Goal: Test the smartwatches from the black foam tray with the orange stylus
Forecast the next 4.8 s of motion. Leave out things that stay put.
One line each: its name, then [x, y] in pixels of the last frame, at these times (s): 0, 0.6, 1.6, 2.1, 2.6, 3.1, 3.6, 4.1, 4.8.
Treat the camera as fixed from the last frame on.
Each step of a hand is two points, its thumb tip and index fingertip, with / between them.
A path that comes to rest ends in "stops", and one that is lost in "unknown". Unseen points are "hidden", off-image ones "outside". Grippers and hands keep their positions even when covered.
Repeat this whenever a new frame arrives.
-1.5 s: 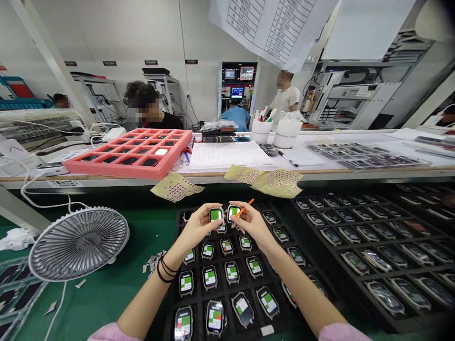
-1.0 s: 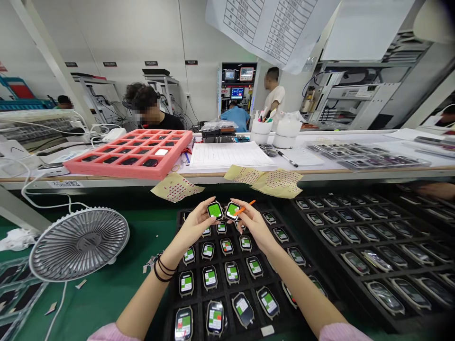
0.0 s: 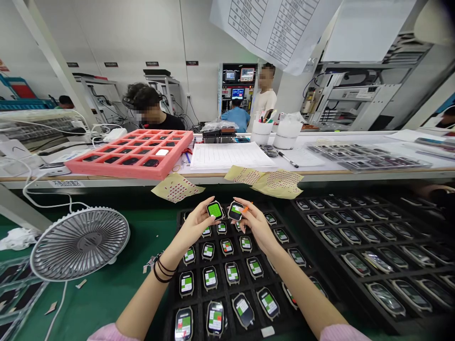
orange stylus: [246, 207] [243, 216] [240, 218] [240, 214] [240, 217] [242, 228] [238, 228] [287, 234] [284, 247]
silver smartwatch: [215, 210] [215, 212] [218, 214] [219, 220] [222, 228] [223, 234] [223, 235] [219, 232] [222, 236]
silver smartwatch: [236, 211] [235, 213] [232, 216] [232, 219] [231, 223] [232, 231] [232, 232] [228, 229] [230, 233]
left hand: [215, 215]/[214, 197] [214, 212]/[215, 198] [219, 219]/[218, 199] [226, 230]/[226, 209] [226, 231]/[234, 215] [228, 237]/[237, 218] [229, 239]/[240, 222] [230, 237]/[232, 215] [229, 242]/[236, 218]
right hand: [240, 207]/[234, 199] [240, 207]/[233, 199] [236, 209]/[229, 204] [235, 211]/[227, 205] [230, 220]/[224, 208] [231, 234]/[222, 222] [226, 241]/[221, 221] [277, 226]/[255, 218] [291, 246]/[258, 249]

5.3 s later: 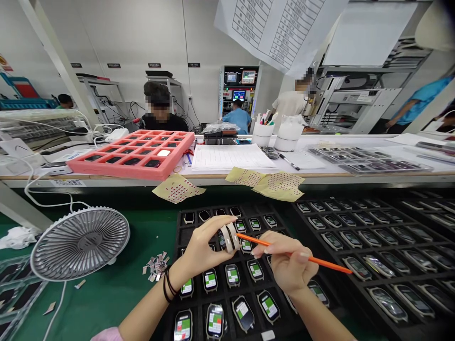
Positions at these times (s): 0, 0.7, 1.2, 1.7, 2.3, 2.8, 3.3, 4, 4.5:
orange stylus: [294, 253] [293, 260] [293, 234] [276, 246] [281, 254] [282, 256] [279, 238] [252, 232] [243, 226]
right hand: [301, 252]/[265, 253] [288, 256]/[259, 256] [270, 224]/[258, 228] [282, 240]/[250, 239] [280, 241]/[255, 254] [278, 240]/[253, 253] [270, 235]/[254, 239] [236, 245]/[248, 236] [234, 246]/[246, 234]

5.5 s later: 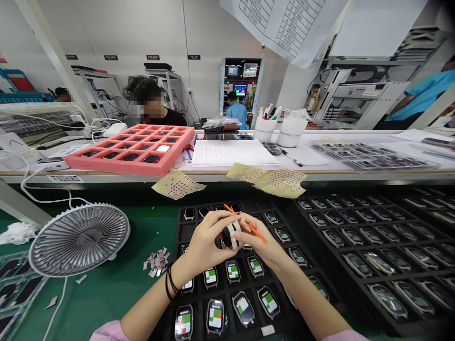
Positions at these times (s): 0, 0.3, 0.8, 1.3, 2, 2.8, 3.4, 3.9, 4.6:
orange stylus: [246, 223] [249, 219] [251, 214] [254, 210] [264, 208] [256, 199] [254, 196] [229, 214] [230, 218]
silver smartwatch: [229, 237] [227, 235] [220, 229] [215, 221] [227, 227] [186, 224] [189, 231] hidden hidden
silver smartwatch: [237, 232] [240, 227] [243, 222] [246, 216] [263, 222] [256, 202] [250, 206] stops
silver smartwatch: hidden hidden hidden hidden [206, 229] [206, 229] [206, 229] [206, 229] [210, 217]
silver smartwatch: hidden hidden hidden [223, 226] [223, 226] [223, 226] [223, 226] [222, 226] [224, 216]
left hand: [233, 239]/[242, 219] [237, 238]/[240, 217] [236, 238]/[232, 215] [219, 211]/[220, 201] [228, 233]/[227, 211] [188, 220]/[190, 219] [191, 227]/[192, 226] [207, 227]/[206, 225] [216, 224]/[214, 209]
right hand: [233, 235]/[250, 232] [237, 223]/[252, 228] [238, 219]/[251, 221] [239, 220]/[255, 219] [250, 221]/[273, 223] [247, 198]/[259, 203] [250, 203]/[247, 202] [224, 220]/[222, 217] [225, 206]/[220, 210]

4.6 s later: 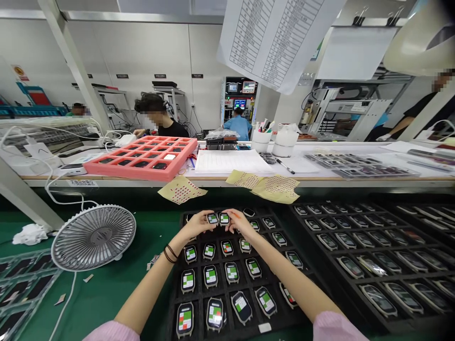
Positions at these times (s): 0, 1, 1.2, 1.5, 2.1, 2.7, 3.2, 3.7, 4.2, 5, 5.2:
orange stylus: [230, 221] [246, 208] stops
silver smartwatch: [212, 219] [221, 216] [221, 216] [221, 215] [223, 217] [221, 215] [221, 215] [222, 215] [222, 220] [223, 220] [223, 216]
silver smartwatch: [225, 218] [234, 213] stops
left hand: [217, 226]/[215, 213] [228, 216]/[226, 212] [225, 212]/[226, 211] [223, 211]/[225, 210] [223, 211]/[226, 211] [229, 220]/[226, 210] [225, 214]/[226, 209] [226, 216]/[226, 209] [227, 215]/[228, 215] [226, 215]/[229, 215] [226, 216]/[226, 210]
right hand: [225, 210]/[221, 214] [236, 211]/[232, 207] [235, 213]/[232, 206] [236, 210]/[233, 206] [239, 208]/[234, 207] [237, 209]/[233, 206] [235, 215]/[233, 206] [235, 213]/[234, 206] stops

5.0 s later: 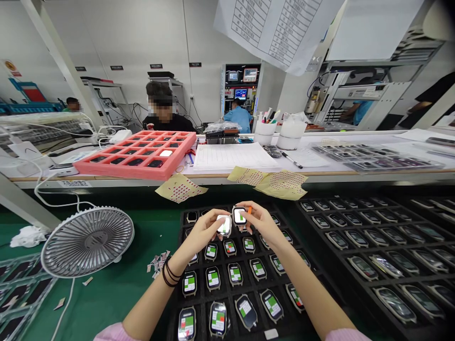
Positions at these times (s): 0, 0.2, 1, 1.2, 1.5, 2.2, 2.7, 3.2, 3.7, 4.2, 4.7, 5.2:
left hand: [228, 218]/[230, 217] [227, 219]/[227, 211] [228, 216]/[229, 220] [231, 222]/[229, 220] [233, 229]/[230, 215] [226, 217]/[231, 216] [230, 221]/[230, 215] [228, 224]/[229, 211] [229, 223]/[228, 213] [230, 218]/[230, 215] stops

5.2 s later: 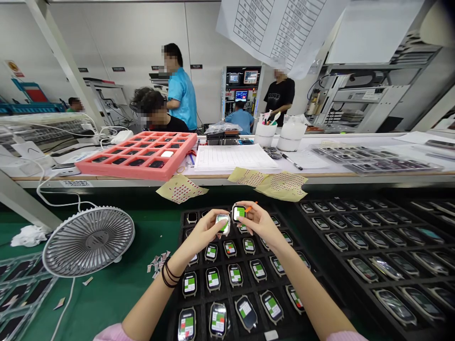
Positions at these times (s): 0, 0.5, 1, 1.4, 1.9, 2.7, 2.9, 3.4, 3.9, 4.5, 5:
orange stylus: [250, 207] [251, 206] [252, 208] [252, 208] [252, 207] [252, 207] [252, 207] [250, 208] [246, 211] [243, 217] [242, 224]
silver smartwatch: [223, 224] [223, 224] [223, 225] [223, 225] [223, 221] [224, 218] [224, 218] [224, 219] [227, 222] [228, 230] [231, 236]
silver smartwatch: [239, 213] [238, 211] [246, 215] [246, 216] [242, 213] [242, 212] [242, 212] [241, 214] [237, 218] [236, 226] [240, 233]
left hand: [231, 219]/[230, 216] [231, 219]/[230, 216] [231, 219]/[230, 216] [231, 219]/[230, 217] [225, 217]/[229, 211] [225, 219]/[227, 207] [227, 222]/[227, 208] [231, 231]/[228, 207] [231, 231]/[230, 211] [228, 234]/[235, 219] [236, 241]/[240, 222]
right hand: [238, 217]/[236, 205] [238, 218]/[236, 203] [241, 211]/[241, 208] [241, 210]/[240, 208] [241, 211]/[238, 205] [240, 212]/[238, 204] [240, 212]/[238, 204] [243, 208]/[238, 204] [230, 227]/[232, 211] [229, 227]/[226, 213] [238, 239]/[226, 221]

